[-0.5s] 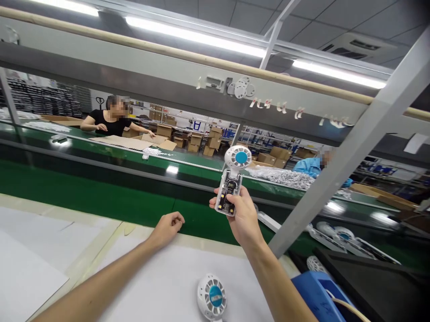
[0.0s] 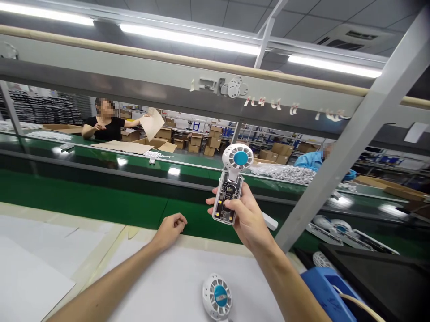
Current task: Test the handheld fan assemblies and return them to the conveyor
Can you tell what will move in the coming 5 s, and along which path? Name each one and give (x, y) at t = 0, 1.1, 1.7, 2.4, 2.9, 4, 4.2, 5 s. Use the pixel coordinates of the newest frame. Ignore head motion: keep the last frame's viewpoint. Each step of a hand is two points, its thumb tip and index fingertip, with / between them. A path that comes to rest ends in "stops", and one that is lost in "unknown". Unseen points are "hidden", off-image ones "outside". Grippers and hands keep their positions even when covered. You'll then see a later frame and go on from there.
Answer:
white handheld fan with teal hub: (231, 184) (230, 187) (241, 183) (282, 240) (283, 233) (181, 252) (172, 257) (177, 291)
white handheld fan with teal hub: (267, 219) (267, 219) (267, 219) (267, 219) (267, 219) (267, 219) (267, 219) (176, 201)
white handheld fan with teal hub: hidden (297, 225) (297, 225) (297, 225) (297, 225) (297, 225) (297, 225) (215, 212)
right hand: (224, 199)/(228, 182) (225, 203)/(227, 179) (234, 202)/(238, 173) (268, 200)/(254, 191) (228, 225)/(232, 215) (182, 271)/(187, 207) (176, 266)/(184, 211) (220, 224)/(221, 214)

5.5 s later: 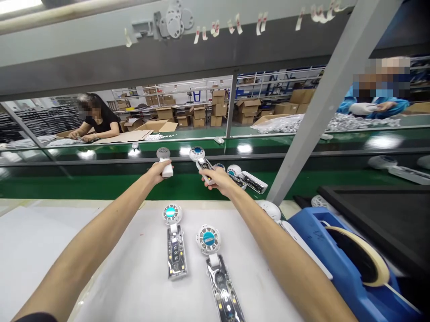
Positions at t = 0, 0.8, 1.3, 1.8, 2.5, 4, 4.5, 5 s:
white handheld fan with teal hub: (165, 163) (160, 153) (147, 141) (124, 134) (114, 134) (98, 142) (138, 154) (156, 160)
white handheld fan with teal hub: (204, 166) (201, 131) (193, 131) (185, 136) (183, 140) (207, 148) (206, 154) (206, 156)
left hand: (169, 159)/(170, 160) (167, 148)/(171, 150) (171, 154)/(170, 141) (167, 159)/(166, 135) (162, 156)/(159, 135) (148, 141)/(140, 140) unknown
right hand: (201, 173)/(204, 176) (216, 145)/(214, 144) (203, 151)/(210, 138) (195, 159)/(204, 134) (195, 160)/(203, 132) (200, 156)/(208, 149) unknown

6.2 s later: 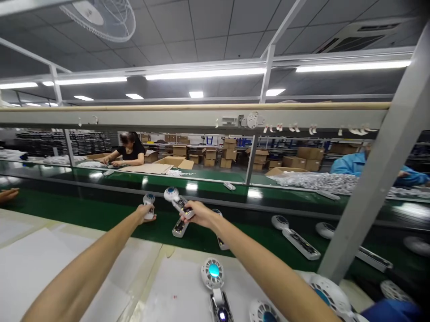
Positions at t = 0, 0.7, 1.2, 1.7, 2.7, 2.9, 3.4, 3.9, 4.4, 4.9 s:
white handheld fan with teal hub: hidden (258, 192) (241, 189) (231, 189) (233, 192) (235, 193) (209, 199) (197, 201) (211, 227) (199, 229)
white handheld fan with teal hub: (179, 204) (277, 192) (268, 197) (269, 198) (273, 199) (273, 198) (290, 208) (308, 220) (236, 229) (217, 228)
white handheld fan with teal hub: (296, 238) (296, 238) (296, 238) (296, 238) (296, 238) (296, 238) (296, 238) (296, 238) (296, 238) (191, 219)
white handheld fan with teal hub: hidden outside outside outside outside outside outside outside (275, 231) (230, 224)
right hand: (185, 206)/(181, 210) (266, 207)/(264, 185) (261, 213)/(262, 184) (263, 213)/(258, 187) (269, 212)/(262, 185) (269, 212)/(263, 184) unknown

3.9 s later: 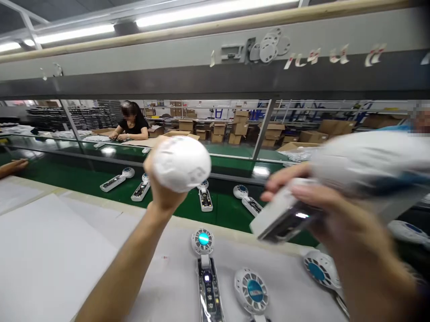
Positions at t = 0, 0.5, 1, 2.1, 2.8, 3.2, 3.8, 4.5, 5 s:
white handheld fan with teal hub: (178, 167) (211, 197) (50, 167) stops
white handheld fan with teal hub: (329, 192) (236, 200) (134, 184) stops
white handheld fan with teal hub: (205, 197) (205, 197) (185, 189) hidden hidden hidden (223, 147) (227, 151) (168, 163)
white handheld fan with teal hub: (249, 201) (234, 197) (228, 196) (252, 176) (272, 162) (271, 164) (283, 164) (286, 163) (330, 177)
left hand: (201, 157)/(190, 145) (215, 194)/(207, 189) (190, 191)/(185, 187) (204, 161)/(202, 144) (231, 175)/(218, 142) (230, 177)/(221, 141) (232, 175)/(221, 145) (238, 177)/(228, 147) (195, 152)/(185, 158)
right hand: (281, 179)/(272, 179) (229, 195)/(234, 196) (233, 210)/(226, 207) (255, 188)/(244, 176) (263, 180)/(268, 146) (264, 184)/(267, 146) (276, 185)/(266, 153) (280, 186)/(270, 153) unknown

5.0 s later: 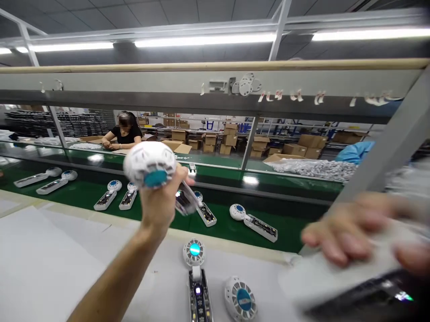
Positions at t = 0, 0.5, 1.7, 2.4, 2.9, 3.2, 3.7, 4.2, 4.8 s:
white handheld fan with teal hub: (165, 177) (193, 185) (64, 187) stops
white handheld fan with teal hub: (287, 187) (326, 203) (123, 195) stops
white handheld fan with teal hub: (204, 209) hidden (167, 200) (198, 163) (221, 166) (226, 169) (230, 169) (233, 167) (232, 166)
white handheld fan with teal hub: (254, 223) (254, 223) (220, 201) (250, 178) (265, 172) (268, 172) (272, 172) stops
left hand: (187, 167)/(178, 171) (216, 189)/(209, 182) (179, 203)/(167, 197) (202, 178)/(206, 168) (225, 193)/(215, 162) (227, 192)/(216, 161) (225, 191)/(213, 161) (225, 197)/(214, 162) (223, 190)/(214, 164)

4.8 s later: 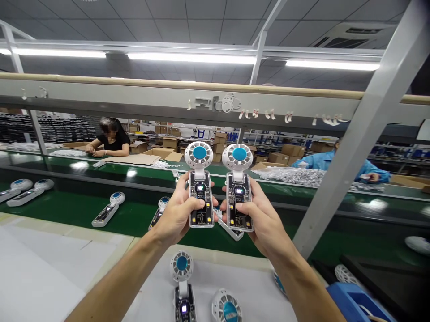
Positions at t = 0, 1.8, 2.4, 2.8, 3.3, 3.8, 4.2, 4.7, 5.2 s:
white handheld fan with teal hub: hidden (153, 200) (188, 215) (183, 218) (166, 222) stops
white handheld fan with teal hub: (239, 187) hidden (230, 222) (216, 222) (199, 220) stops
white handheld fan with teal hub: (228, 225) (228, 225) (228, 225) (228, 225) (155, 210) (149, 205) (179, 179) (227, 202) (224, 208)
left hand: (207, 200)/(200, 175) (184, 188)/(173, 184) (202, 212)/(197, 200) (191, 211)/(184, 209) (163, 210)/(156, 209) (158, 200)/(154, 199) (179, 180)/(183, 178) (220, 213)/(222, 191) (226, 225)/(222, 195)

